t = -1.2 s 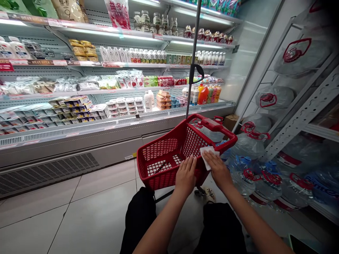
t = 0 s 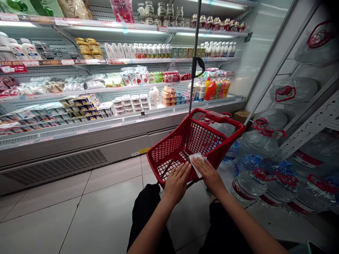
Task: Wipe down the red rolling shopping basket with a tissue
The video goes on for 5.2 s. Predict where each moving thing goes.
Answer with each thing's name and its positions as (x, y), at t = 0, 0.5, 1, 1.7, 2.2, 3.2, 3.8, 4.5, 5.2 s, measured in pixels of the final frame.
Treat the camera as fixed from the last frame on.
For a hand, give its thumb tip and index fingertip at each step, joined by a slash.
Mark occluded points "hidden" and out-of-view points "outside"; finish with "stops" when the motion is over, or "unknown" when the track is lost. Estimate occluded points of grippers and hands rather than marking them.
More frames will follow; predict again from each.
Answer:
red rolling shopping basket: (189, 148) (188, 148) (188, 145) (186, 144) (186, 141) (191, 140) (192, 140) (192, 142) (186, 143)
white tissue: (197, 162) (195, 164) (203, 153) (190, 161) (195, 156) (190, 167) (197, 170) (212, 170) (202, 174)
left hand: (182, 180)/(192, 166) (182, 181)/(191, 166) (175, 185)/(183, 168) (171, 179)/(178, 166) (171, 171)/(176, 162) (183, 175)/(186, 163) (182, 177)/(186, 164) (179, 180)/(186, 167) (186, 193)/(195, 176)
right hand: (204, 171)/(192, 160) (203, 174)/(192, 163) (208, 163)/(199, 151) (196, 170)/(185, 159) (203, 165)/(192, 153) (191, 180)/(186, 166) (197, 182)/(191, 167) (215, 183)/(210, 168) (201, 186)/(197, 172)

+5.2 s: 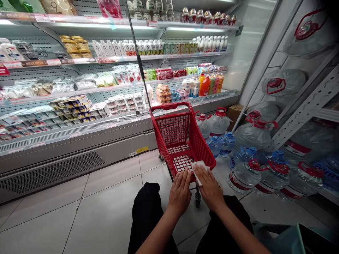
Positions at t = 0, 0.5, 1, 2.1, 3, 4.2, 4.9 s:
red rolling shopping basket: (182, 140) (179, 143) (180, 143) (182, 146) (186, 148) (179, 150) (180, 150)
white tissue: (199, 169) (211, 163) (210, 170) (203, 163) (210, 164) (169, 158) (187, 166)
left hand: (184, 188)/(192, 172) (182, 178)/(185, 166) (183, 171)/(186, 159) (186, 168)/(192, 155) (175, 163)/(180, 152) (160, 167)/(163, 151) (161, 166)/(165, 151)
right hand: (198, 181)/(194, 167) (211, 174)/(209, 161) (212, 183)/(208, 168) (202, 174)/(199, 160) (211, 174)/(208, 159) (167, 171)/(159, 157) (193, 174)/(183, 160)

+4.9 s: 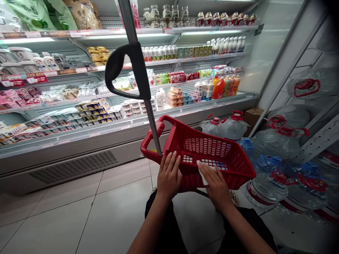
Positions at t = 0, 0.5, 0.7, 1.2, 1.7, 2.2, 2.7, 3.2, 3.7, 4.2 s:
white tissue: (204, 171) (183, 163) (205, 170) (206, 170) (192, 164) (192, 165) (205, 173) (209, 174) (213, 175) (200, 170)
left hand: (176, 169)/(181, 155) (174, 165)/(178, 149) (178, 165)/(182, 152) (182, 166)/(186, 152) (183, 167)/(187, 153) (184, 167)/(188, 154) (185, 168)/(188, 153) (186, 168)/(189, 152) (184, 167)/(190, 152) (189, 170)/(196, 156)
right hand: (210, 180)/(200, 165) (188, 172)/(180, 157) (210, 178)/(201, 162) (214, 179)/(203, 163) (198, 175)/(190, 162) (198, 174)/(190, 161) (212, 179)/(201, 162) (218, 184)/(205, 168) (223, 185)/(211, 169) (206, 175)/(198, 162)

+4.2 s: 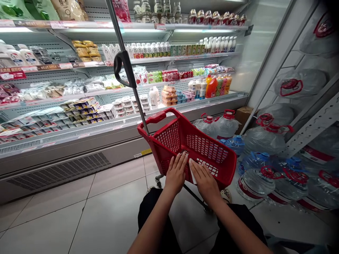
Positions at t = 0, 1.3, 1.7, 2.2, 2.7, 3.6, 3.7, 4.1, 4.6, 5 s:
red rolling shopping basket: (188, 147) (187, 144) (187, 143) (186, 140) (183, 140) stops
white tissue: (192, 170) (209, 182) (204, 180) (204, 176) (217, 164) (205, 166) (202, 168) (212, 160) (185, 173) (195, 171)
left hand: (182, 170)/(188, 156) (193, 173)/(196, 161) (195, 174)/(196, 162) (197, 173)/(196, 162) (190, 173)/(190, 162) (180, 173)/(180, 161) (181, 174)/(180, 161) (179, 174)/(179, 161) (175, 174)/(177, 162) (172, 171)/(172, 159)
right hand: (199, 175)/(190, 162) (218, 193)/(204, 176) (213, 192)/(201, 174) (212, 190)/(200, 173) (223, 174)/(212, 160) (216, 177)/(205, 164) (211, 178)/(202, 165) (220, 173)/(208, 158) (192, 183)/(179, 170) (203, 179)/(190, 168)

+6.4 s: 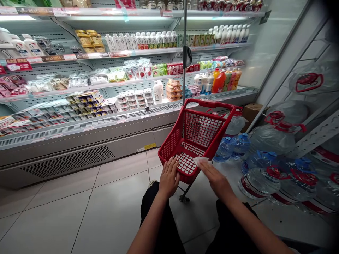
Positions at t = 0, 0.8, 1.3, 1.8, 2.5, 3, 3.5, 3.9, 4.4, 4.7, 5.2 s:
red rolling shopping basket: (194, 140) (195, 138) (196, 138) (201, 139) (203, 142) (201, 144) (200, 147) (200, 147) (198, 146) stops
white tissue: (201, 162) (186, 169) (188, 161) (207, 151) (206, 150) (214, 151) (234, 149) (237, 148) (231, 148) (224, 148) (211, 151)
left hand: (177, 172)/(180, 160) (178, 175)/(181, 161) (178, 169)/(176, 157) (177, 168)/(176, 157) (181, 165)/(178, 154) (185, 165)/(185, 154) (199, 165)/(195, 153) (218, 170)/(218, 154) (213, 169)/(212, 153) (211, 168)/(208, 153) (200, 172)/(197, 157)
right hand: (212, 174)/(199, 163) (195, 177)/(182, 172) (195, 167)/(185, 162) (220, 160)/(207, 150) (216, 160)/(204, 150) (225, 162)/(213, 149) (247, 162)/(233, 147) (253, 161)/(238, 146) (245, 159)/(230, 145) (236, 159)/(223, 146) (221, 161)/(209, 148)

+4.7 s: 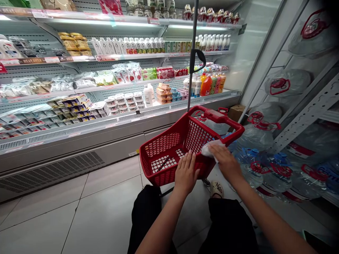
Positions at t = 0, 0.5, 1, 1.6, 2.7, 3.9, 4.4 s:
red rolling shopping basket: (185, 148) (185, 146) (183, 144) (182, 143) (179, 143) (173, 138) (175, 139)
white tissue: (210, 148) (199, 152) (203, 148) (190, 152) (180, 165) (185, 149) (190, 161)
left hand: (199, 169)/(196, 154) (188, 173)/(186, 158) (186, 172)/(183, 158) (182, 172)/(178, 158) (180, 182)/(177, 167) (168, 172)/(169, 159) (169, 173)/(174, 161)
right hand: (221, 158)/(208, 146) (208, 161)/(196, 149) (212, 156)/(201, 144) (198, 160)/(188, 149) (190, 172)/(179, 164) (193, 153)/(182, 145) (200, 165)/(188, 157)

